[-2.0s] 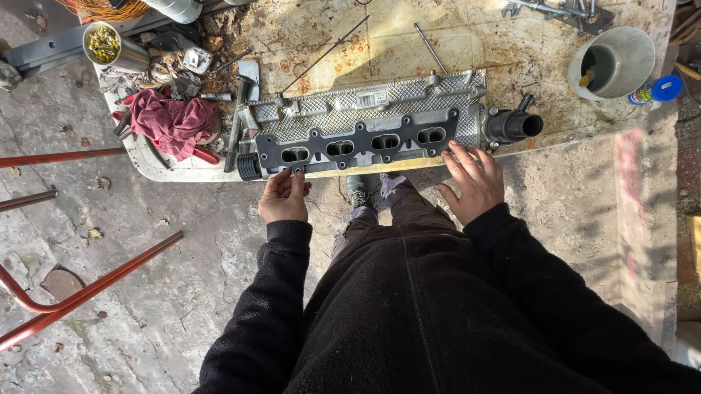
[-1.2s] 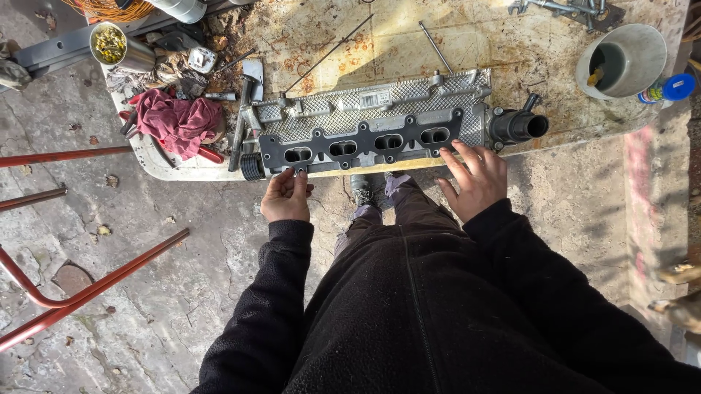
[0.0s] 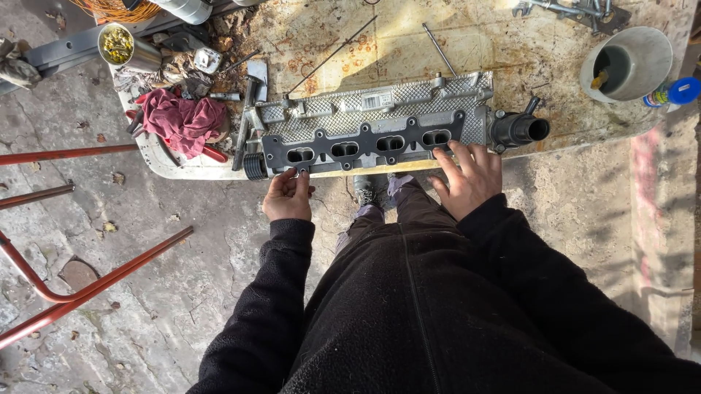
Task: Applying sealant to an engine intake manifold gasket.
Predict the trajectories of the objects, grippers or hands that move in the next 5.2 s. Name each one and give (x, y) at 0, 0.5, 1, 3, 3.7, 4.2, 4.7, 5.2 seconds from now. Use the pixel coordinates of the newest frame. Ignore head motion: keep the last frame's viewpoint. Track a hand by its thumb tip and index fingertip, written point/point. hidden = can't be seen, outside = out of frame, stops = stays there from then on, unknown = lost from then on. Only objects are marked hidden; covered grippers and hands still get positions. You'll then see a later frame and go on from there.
black four-port manifold gasket: (368, 144) (365, 144) (360, 142) (166, 327) stops
cast aluminium intake manifold: hidden hidden outside outside outside (123, 320) outside outside
left hand: (306, 175)/(299, 171) (307, 173)/(302, 170) (298, 175)/(293, 174) outside outside outside outside/(49, 379) outside/(71, 390)
right hand: (433, 181)/(438, 152) (431, 178)/(435, 146) (427, 174)/(438, 142) (423, 235)/(429, 235) (408, 194)/(398, 154) (413, 242)/(391, 222) outside outside

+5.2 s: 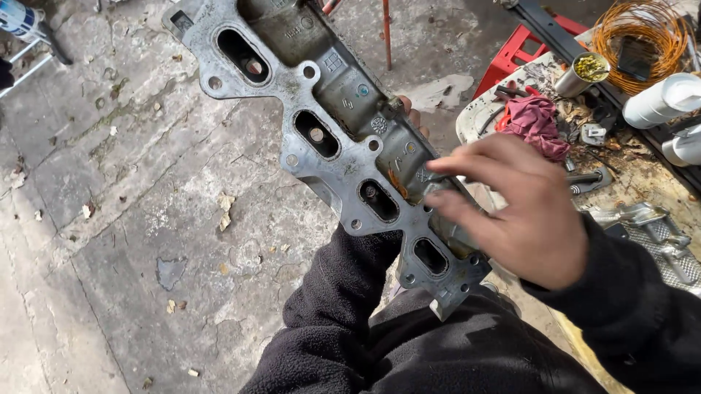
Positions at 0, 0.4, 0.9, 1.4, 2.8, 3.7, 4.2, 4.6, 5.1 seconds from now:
cast aluminium intake manifold: (345, 148) (348, 146) (359, 154) (376, 160) (401, 141) (473, 131) (566, 148) (596, 147) outside
left hand: (370, 134)/(400, 111) (360, 132)/(396, 111) (370, 130)/(408, 107) (374, 131)/(420, 111) (415, 119)/(453, 105) (516, 106)/(533, 129) (627, 87)/(663, 93) (672, 82)/(689, 102) outside
right hand: (438, 194)/(441, 165) (460, 151)/(481, 79) (463, 195)/(460, 186) (555, 268)/(539, 258) (539, 364)/(519, 341) (566, 390)/(542, 354) outside/(568, 378) outside/(584, 392) outside

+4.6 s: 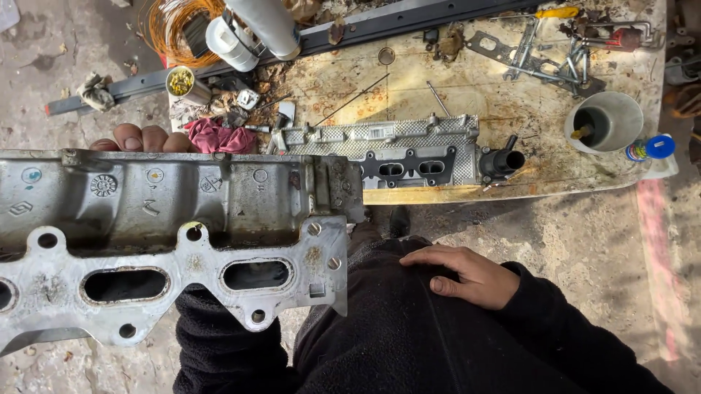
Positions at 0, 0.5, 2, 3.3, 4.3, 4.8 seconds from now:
cast aluminium intake manifold: (126, 235) (203, 118) (414, 76) (421, 79) (428, 78) (428, 78)
left hand: (97, 155)/(110, 157) (211, 77)/(236, 33) (385, 122)/(388, 119) (349, 89)/(343, 96) (349, 56)/(340, 49) (345, 248)/(359, 240)
right hand: (431, 286)/(405, 263) (481, 207)/(428, 186) (499, 63)/(489, 70) (485, 90)/(477, 93) (555, 76)/(547, 78) (513, 307)/(511, 302)

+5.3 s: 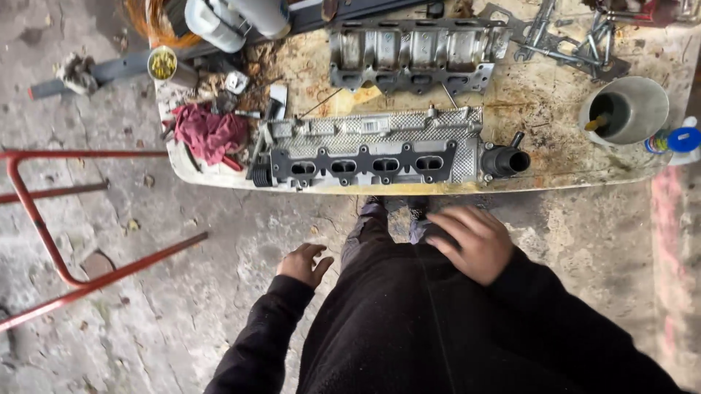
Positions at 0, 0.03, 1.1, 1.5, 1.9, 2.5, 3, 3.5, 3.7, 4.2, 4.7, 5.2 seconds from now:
black four-port manifold gasket: (365, 164) (365, 164) (387, 167) (389, 174) (387, 206) (553, 307) outside outside outside (684, 358) (658, 310) (523, 252)
red and white sealant tube: (496, 164) (496, 164) (496, 164) (496, 164) (496, 164) (496, 164) (496, 164) (496, 164) (468, 152) (486, 157) outside outside
left hand: (332, 260)/(324, 250) (336, 263)/(328, 253) (327, 285)/(320, 277) (318, 279)/(313, 271) (329, 270)/(327, 261) (462, 355)/(482, 279) (552, 371)/(601, 333) (586, 290)/(610, 250) (494, 185)/(499, 169) (471, 159)/(469, 147) outside outside
right hand: (429, 244)/(432, 217) (423, 238)/(427, 213) (408, 193)/(412, 173) (416, 208)/(424, 186) (440, 273)/(446, 252) (521, 356)/(518, 318) outside/(675, 358) outside outside (696, 384)/outside (606, 348)/(632, 315) (447, 309)/(452, 276)

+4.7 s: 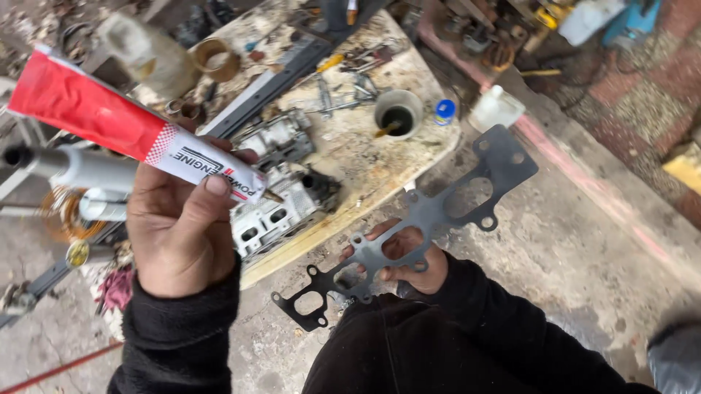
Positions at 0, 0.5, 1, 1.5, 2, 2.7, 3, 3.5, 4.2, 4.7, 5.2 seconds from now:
black four-port manifold gasket: (411, 230) (340, 247) (334, 248) (314, 250) (311, 243) (316, 234) (314, 233) (316, 228) (341, 206) (331, 232) (301, 246)
red and white sealant tube: (137, 131) (124, 262) (143, 257) (159, 235) (156, 226) (149, 242) (146, 248) (162, 268) (175, 264) (184, 243) (162, 228)
left hand: (224, 181)/(198, 133) (202, 270)/(176, 236) (224, 273)/(200, 249) (236, 250)/(213, 224) (228, 239)/(207, 221) (219, 251)/(200, 233) (215, 257)/(194, 233) (225, 272)/(204, 247) (242, 274)/(231, 258) (253, 255)/(237, 243) (239, 241)/(215, 222)
right hand: (379, 274)/(373, 240) (307, 318)/(296, 289) (283, 323)/(272, 270) (277, 328)/(261, 279) (288, 320)/(277, 290) (288, 313)/(274, 274) (286, 310)/(272, 276) (276, 315)/(260, 279) (276, 320)/(259, 278) (276, 324)/(263, 288) (274, 329)/(259, 294)

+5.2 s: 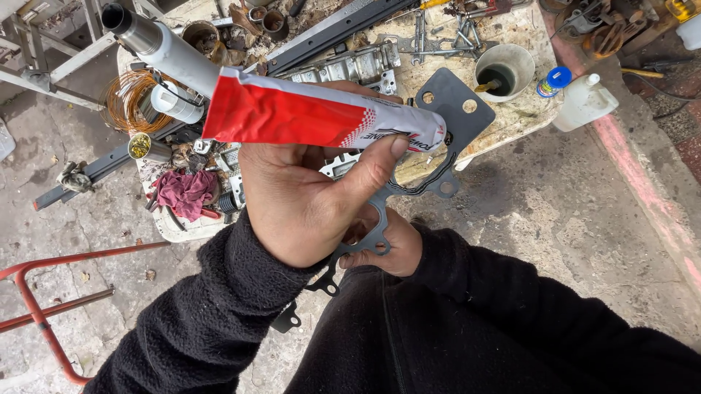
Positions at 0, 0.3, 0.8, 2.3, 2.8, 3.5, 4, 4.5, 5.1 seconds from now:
black four-port manifold gasket: (386, 194) (390, 194) (417, 188) (409, 162) (409, 160) (405, 164) (404, 162) (404, 160) (405, 152)
red and white sealant tube: (323, 117) (334, 120) (342, 136) (292, 168) (293, 164) (275, 158) (266, 161) (257, 167) (251, 172)
left hand: (399, 151)/(380, 124) (404, 155)/(384, 119) (409, 169)/(402, 143) (354, 194)/(340, 156) (353, 191)/(339, 160) (340, 183)/(326, 155) (332, 181)/(317, 155) (324, 185)/(308, 154) (317, 191)/(297, 158)
right hand: (342, 268)/(332, 231) (344, 269)/(337, 232) (348, 261)/(345, 215) (356, 241)/(340, 200) (357, 239)/(341, 195) (362, 240)/(350, 200) (363, 234)/(339, 187) (368, 230)/(346, 186) (371, 222)/(359, 175)

